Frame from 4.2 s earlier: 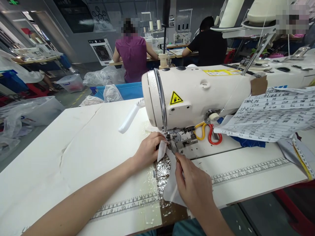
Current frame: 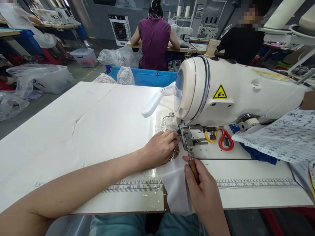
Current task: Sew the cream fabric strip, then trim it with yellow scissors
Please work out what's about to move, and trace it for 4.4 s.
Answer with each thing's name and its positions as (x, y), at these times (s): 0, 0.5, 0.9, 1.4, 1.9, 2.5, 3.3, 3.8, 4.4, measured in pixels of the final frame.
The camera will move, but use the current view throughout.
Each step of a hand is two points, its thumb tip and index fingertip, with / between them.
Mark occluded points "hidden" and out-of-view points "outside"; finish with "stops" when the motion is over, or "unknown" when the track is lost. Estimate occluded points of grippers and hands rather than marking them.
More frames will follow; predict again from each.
wooden-handled awl: (191, 163) (178, 172) (187, 175) (189, 157) (188, 154) (187, 153) stops
sheer cream fabric piece: (176, 178) (167, 177) (174, 177) (175, 159) stops
left hand: (173, 146)/(178, 143) (175, 144)/(178, 140) (178, 135)/(176, 138) (177, 135)/(178, 139) (177, 135)/(179, 138) (178, 135)/(179, 138) (179, 135)/(179, 138) (180, 136)/(179, 137) (176, 134)/(178, 136)
right hand: (187, 165)/(182, 158) (178, 177)/(171, 161) (185, 182)/(181, 167) (192, 162)/(187, 151) (193, 161)/(186, 151) (191, 160)/(186, 150) (191, 161)/(187, 150) (189, 160)/(186, 149) (188, 160)/(185, 149)

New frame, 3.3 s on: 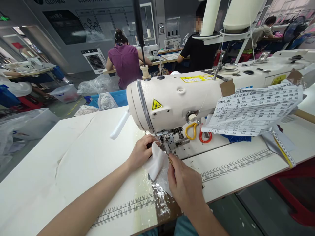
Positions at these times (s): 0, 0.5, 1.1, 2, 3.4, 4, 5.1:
wooden-handled awl: (169, 158) (168, 156) (169, 157) (189, 204) (175, 186) (168, 172) (196, 182)
sheer cream fabric piece: (158, 165) (159, 166) (159, 166) (169, 197) (166, 185) (159, 173) (151, 147)
left hand: (159, 143)/(160, 145) (159, 143)/(160, 145) (156, 143)/(159, 144) (160, 158)/(165, 149) (163, 169)/(167, 154) (158, 158)/(162, 147) (163, 167)/(164, 154)
right hand: (173, 164)/(169, 155) (172, 164)/(168, 154) (172, 164)/(168, 154) (191, 214)/(184, 196) (181, 192)/(173, 177) (173, 177)/(168, 168) (191, 187)/(189, 176)

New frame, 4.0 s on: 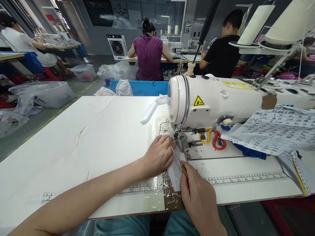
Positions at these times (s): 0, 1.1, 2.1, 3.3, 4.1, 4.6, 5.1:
wooden-handled awl: (182, 167) (207, 183) hidden (178, 158) (175, 169) (163, 160) (151, 151)
sheer cream fabric piece: (174, 165) (167, 140) (163, 133) (161, 128) (160, 123) (152, 131) (152, 131)
sheer cream fabric piece: (92, 129) (92, 129) (92, 129) (92, 129) (92, 129) (80, 143) (140, 141)
left hand: (172, 152)/(177, 143) (176, 162)/(178, 150) (177, 164)/(177, 152) (172, 154)/(173, 149) (165, 139)/(170, 133) (63, 181)/(64, 183) (123, 168)/(128, 171)
right hand: (188, 173)/(181, 163) (202, 186)/(199, 176) unknown

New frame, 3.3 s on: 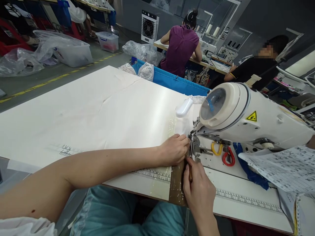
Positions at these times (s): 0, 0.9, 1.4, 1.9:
wooden-handled awl: (192, 159) (189, 168) (181, 156) (173, 144)
sheer cream fabric piece: (116, 102) (116, 102) (100, 110) (155, 129)
left hand: (185, 153)/(185, 148) (183, 137)/(189, 133) (85, 140)/(84, 142) (149, 150)/(150, 154)
right hand: (189, 166)/(186, 158) (184, 178)/(183, 163) unknown

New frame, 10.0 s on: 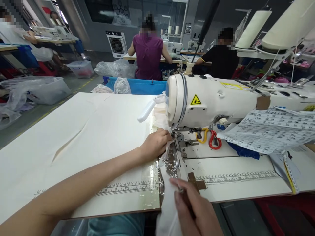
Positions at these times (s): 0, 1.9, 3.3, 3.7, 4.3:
wooden-handled awl: (182, 191) (184, 194) hidden hidden (191, 184)
sheer cream fabric piece: (168, 190) (173, 181) (176, 196) (179, 197) (177, 191)
left hand: (172, 140)/(171, 141) (167, 148)/(174, 147) (167, 154)/(174, 144) (168, 147)/(173, 143) (166, 147)/(175, 145)
right hand: (176, 194)/(170, 180) (183, 192)/(178, 179) unknown

